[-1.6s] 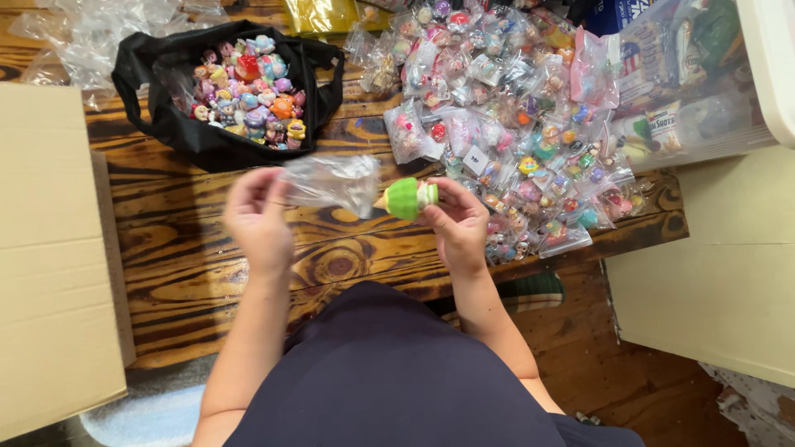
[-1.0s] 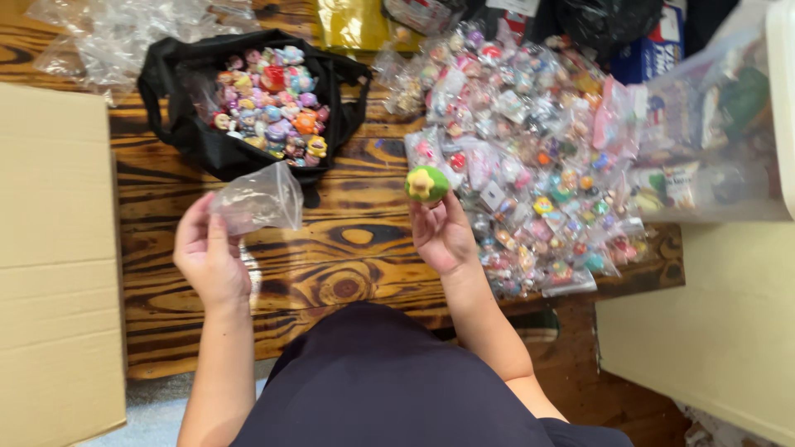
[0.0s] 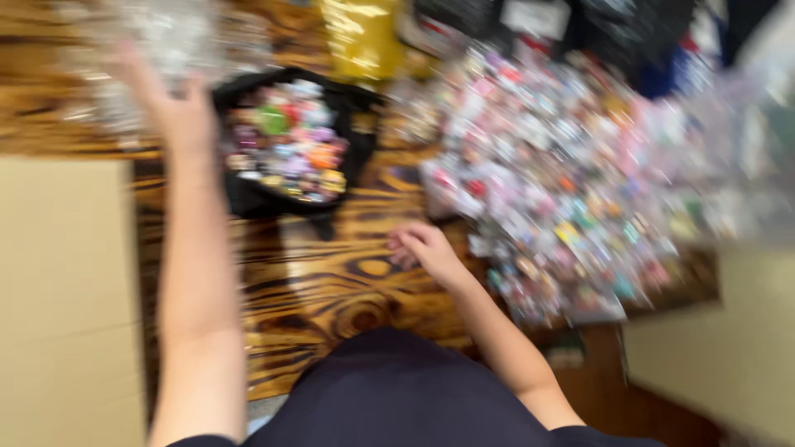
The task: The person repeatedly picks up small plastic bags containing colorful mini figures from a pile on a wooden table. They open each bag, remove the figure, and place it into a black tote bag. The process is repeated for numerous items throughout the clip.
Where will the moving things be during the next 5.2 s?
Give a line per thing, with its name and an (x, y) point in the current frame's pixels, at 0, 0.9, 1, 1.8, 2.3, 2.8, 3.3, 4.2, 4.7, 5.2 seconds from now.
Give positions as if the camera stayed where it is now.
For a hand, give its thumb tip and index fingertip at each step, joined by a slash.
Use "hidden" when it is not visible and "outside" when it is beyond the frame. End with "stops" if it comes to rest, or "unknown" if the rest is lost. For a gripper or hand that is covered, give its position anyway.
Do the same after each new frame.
small clear zip bag: hidden (548, 288) (528, 302) (466, 310) (466, 326) (472, 338) (477, 336) (472, 331) (472, 334) (467, 320)
yellow and cream mini figure: hidden (550, 284) (532, 298) (464, 309) (466, 324) hidden hidden hidden hidden hidden
left hand: (191, 82)/(122, 41) (433, 308)/(440, 291) (476, 331)/(486, 298) (449, 309)/(447, 291) (458, 325)/(450, 311) (473, 343)/(464, 336) (474, 349)/(466, 341) (477, 363)/(468, 349) (465, 351)/(469, 346) (463, 325)/(466, 320)
right hand: (405, 234)/(394, 232) (552, 290)/(551, 279) (548, 309)/(537, 296) (481, 323)/(478, 323) (468, 329)/(471, 329) (473, 356)/(474, 350) (473, 356)/(478, 353) (476, 340)/(474, 340) (475, 348)/(481, 348) (485, 332)/(483, 325)

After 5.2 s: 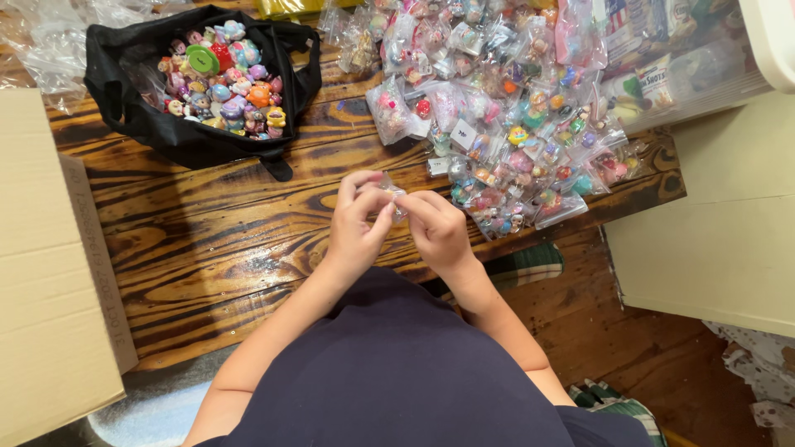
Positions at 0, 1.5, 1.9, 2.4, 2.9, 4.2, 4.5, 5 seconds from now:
small clear zip bag: (390, 199) (239, 148) (144, 63) hidden hidden hidden hidden hidden
yellow and cream mini figure: hidden (397, 184) (287, 114) hidden hidden hidden hidden hidden
left hand: (389, 206)/(391, 201) (217, 162)/(205, 150) (132, 102)/(115, 81) (165, 75)/(158, 62) (358, 196)/(365, 176) (395, 217)/(393, 213) (391, 216)/(390, 206) (369, 194)/(368, 193)
right hand: (409, 209)/(402, 197) (409, 187)/(397, 167) (296, 122)/(292, 106) (383, 196)/(376, 181) (483, 191)/(492, 185) (425, 215)/(430, 202) (427, 220)/(433, 207) (409, 234)/(422, 209)

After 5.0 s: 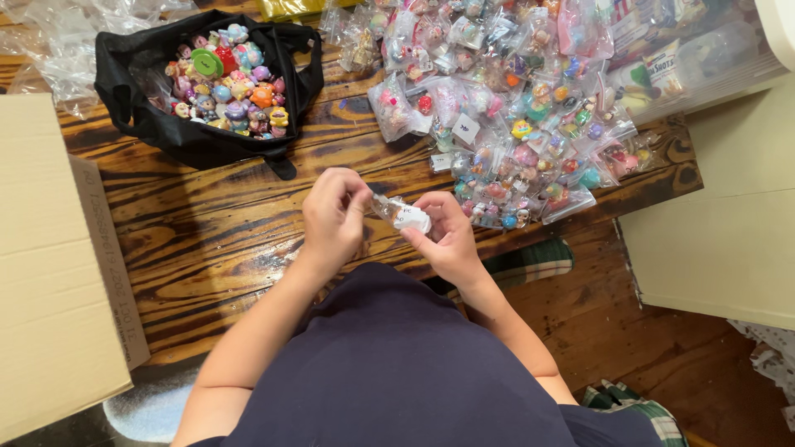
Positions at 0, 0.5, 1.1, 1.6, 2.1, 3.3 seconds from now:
clear bag with white label: (400, 214) (396, 207) (386, 197) (386, 191) (428, 153) hidden
orange and yellow mini figure: (405, 215) (401, 211) (379, 201) (375, 191) (329, 184) hidden
left hand: (365, 192)/(363, 191) (365, 184)/(364, 183) (370, 211)/(356, 190) (375, 206)/(371, 190) (314, 191)/(318, 174) (231, 130)/(213, 101)
right hand: (405, 230)/(417, 206) (415, 227)/(423, 201) (403, 186)/(402, 176) (408, 182)/(403, 176) (468, 149)/(470, 144) (257, 201)/(236, 179)

